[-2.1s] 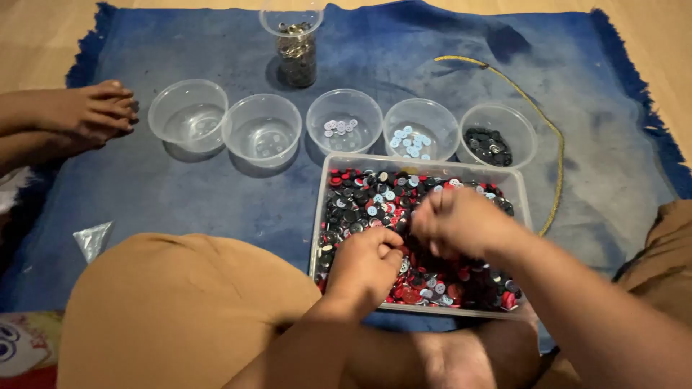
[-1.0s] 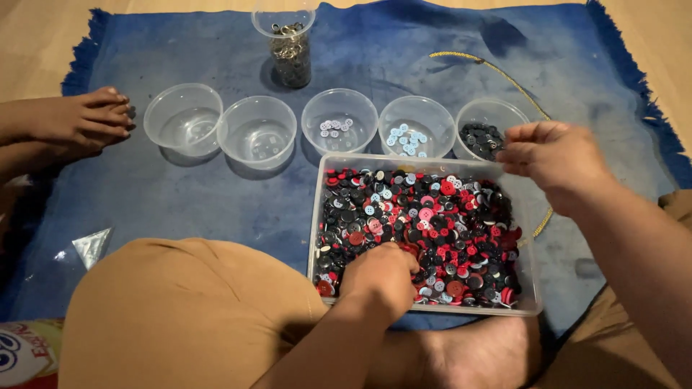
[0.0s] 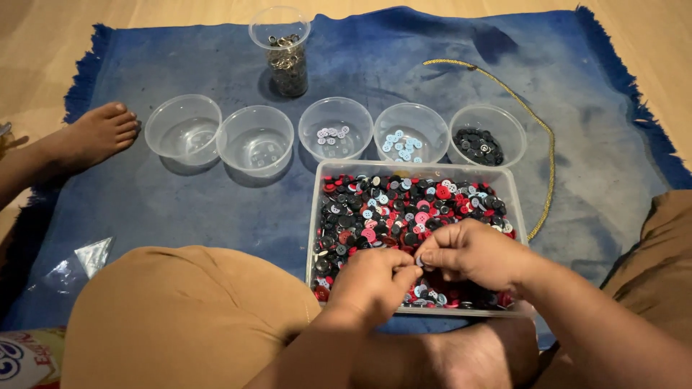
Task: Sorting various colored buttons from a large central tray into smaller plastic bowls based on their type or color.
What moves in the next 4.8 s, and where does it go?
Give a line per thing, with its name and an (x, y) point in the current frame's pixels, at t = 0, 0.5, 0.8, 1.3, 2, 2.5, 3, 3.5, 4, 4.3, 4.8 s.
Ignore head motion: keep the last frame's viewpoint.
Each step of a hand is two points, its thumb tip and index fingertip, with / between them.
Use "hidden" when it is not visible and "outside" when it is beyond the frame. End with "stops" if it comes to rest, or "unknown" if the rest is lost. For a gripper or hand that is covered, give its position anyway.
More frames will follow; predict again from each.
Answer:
pale lavender button: hidden hidden hidden hidden hidden hidden (451, 253) (414, 208) (380, 166) (362, 143) (362, 143)
pale lavender button: (419, 261) (407, 256) (393, 232) (372, 196) (343, 149) stops
left hand: (412, 274)/(413, 273) (409, 271)/(406, 272) (370, 197)/(365, 206) (369, 165)/(371, 170) (403, 268)/(404, 275) (424, 269)/(425, 272) (440, 255)/(443, 260) (355, 164)/(363, 181) (379, 168)/(388, 169) (430, 266)/(442, 262) (452, 260)/(456, 263)
right hand: (428, 259)/(423, 268) (413, 256)/(408, 258) (431, 250)/(423, 243) (449, 304)/(444, 290) (431, 292)/(443, 289) (457, 243)/(459, 246) (464, 255)/(469, 273) (476, 235)/(470, 241) (494, 183)/(489, 185) (468, 291)/(466, 277) (471, 264)/(464, 265)

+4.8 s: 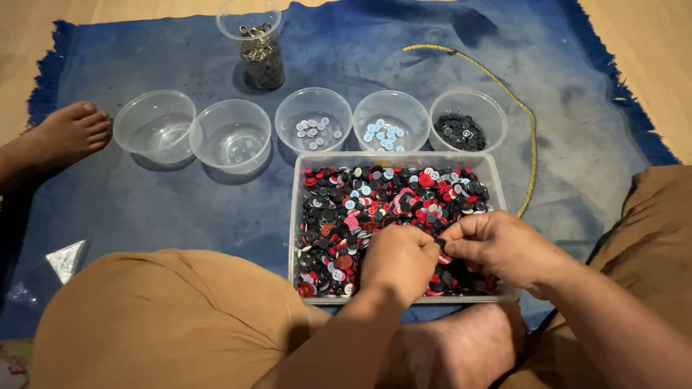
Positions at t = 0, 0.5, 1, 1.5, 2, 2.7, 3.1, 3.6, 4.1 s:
black button: (440, 243) (432, 244) (425, 246) (418, 247) (411, 253) (411, 256) (409, 249) hidden hidden
left hand: (431, 250)/(435, 252) (401, 258)/(407, 260) (398, 263)/(398, 257) (400, 256)/(403, 258) (399, 257)/(402, 257) (405, 264)/(405, 258) (397, 256)/(396, 237) (398, 261)/(397, 242) (399, 263)/(398, 250)
right hand: (450, 253)/(444, 254) (432, 258)/(429, 249) (421, 266)/(422, 266) (425, 248)/(430, 249) (412, 258)/(410, 251) (419, 260)/(417, 257) (420, 259)/(413, 259) (482, 159)/(474, 152) (439, 252)/(438, 258)

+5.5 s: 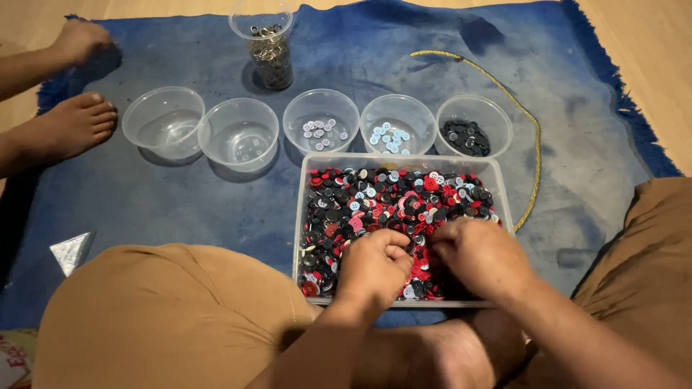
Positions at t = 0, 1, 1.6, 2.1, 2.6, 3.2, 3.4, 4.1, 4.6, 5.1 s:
left hand: (405, 265)/(407, 250) (400, 259)/(402, 245) (402, 257)/(408, 258) (405, 261)/(410, 251) (397, 271)/(407, 273) (397, 257)/(400, 265) (399, 256)/(403, 263) (400, 259)/(401, 276) (382, 284)/(398, 281) (384, 279)/(385, 281)
right hand: (445, 249)/(435, 245) (420, 257)/(412, 253) (436, 252)/(414, 255) (429, 265)/(413, 261) (440, 262)/(428, 258) (431, 257)/(421, 250) (424, 256)/(417, 252) (417, 264)/(419, 266) (470, 155)/(466, 150) (422, 287)/(414, 277)

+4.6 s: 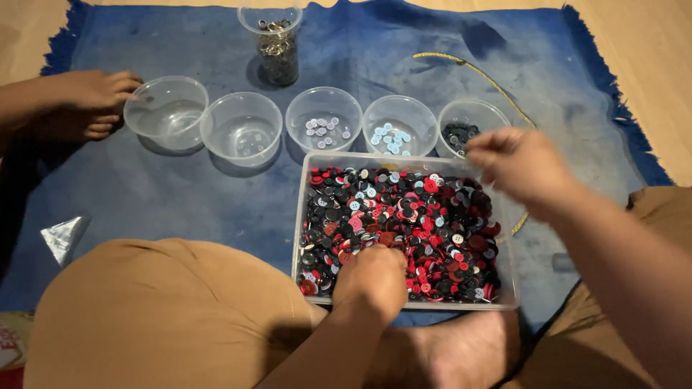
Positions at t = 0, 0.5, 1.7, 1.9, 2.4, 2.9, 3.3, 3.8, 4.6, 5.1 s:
left hand: (382, 284)/(397, 282) (384, 279)/(384, 281) (394, 255)/(403, 258) (391, 251)/(396, 250) (395, 263)/(400, 260) (403, 257)/(403, 260) (396, 262)/(400, 258) (403, 272)/(404, 261) (392, 265)/(392, 264) (388, 259)/(395, 253)
right hand: (474, 158)/(470, 153) (421, 288)/(413, 278) (420, 259)/(424, 263) (408, 278)/(412, 275) (413, 261)/(407, 253) (454, 198)/(449, 197) (467, 215)/(463, 217) (411, 268)/(408, 269) (404, 257)/(396, 259) (406, 255)/(397, 257)

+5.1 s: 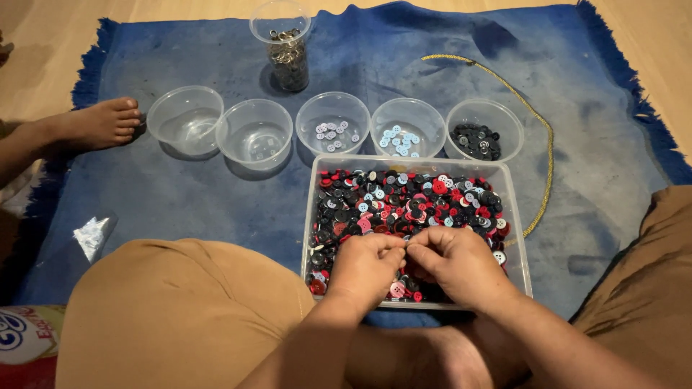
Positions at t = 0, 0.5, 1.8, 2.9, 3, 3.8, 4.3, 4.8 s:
left hand: (397, 256)/(405, 251) (401, 245)/(402, 245) (405, 265)/(410, 260) (402, 271)/(403, 250) (402, 272)/(404, 250) (408, 274)/(408, 279) (390, 255)/(399, 256) (394, 253)/(369, 264)
right hand: (415, 253)/(407, 254) (410, 255)/(401, 248) (429, 264)/(419, 253) (468, 272)/(459, 263) (461, 273)/(457, 270) (426, 263)/(422, 261) (443, 251)/(439, 247) (517, 148)/(514, 144)

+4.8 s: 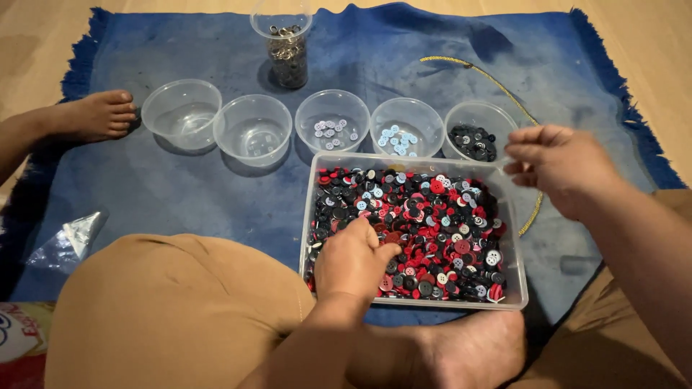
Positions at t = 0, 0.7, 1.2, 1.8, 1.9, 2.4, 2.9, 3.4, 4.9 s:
left hand: (392, 250)/(367, 261) (406, 254)/(381, 277) (399, 258)/(397, 257) (396, 258)/(399, 262) (394, 259)/(397, 259) (394, 265)/(395, 259) (392, 263)/(397, 256) (392, 254)/(395, 243) (373, 235)/(375, 231)
right hand: (515, 148)/(512, 144) (483, 271)/(481, 273) (409, 251)/(403, 247) (417, 252)/(404, 253) (415, 258)/(408, 257) (424, 254)/(418, 255) (455, 197)/(453, 194) (413, 244)/(410, 244) (516, 129)/(513, 129)

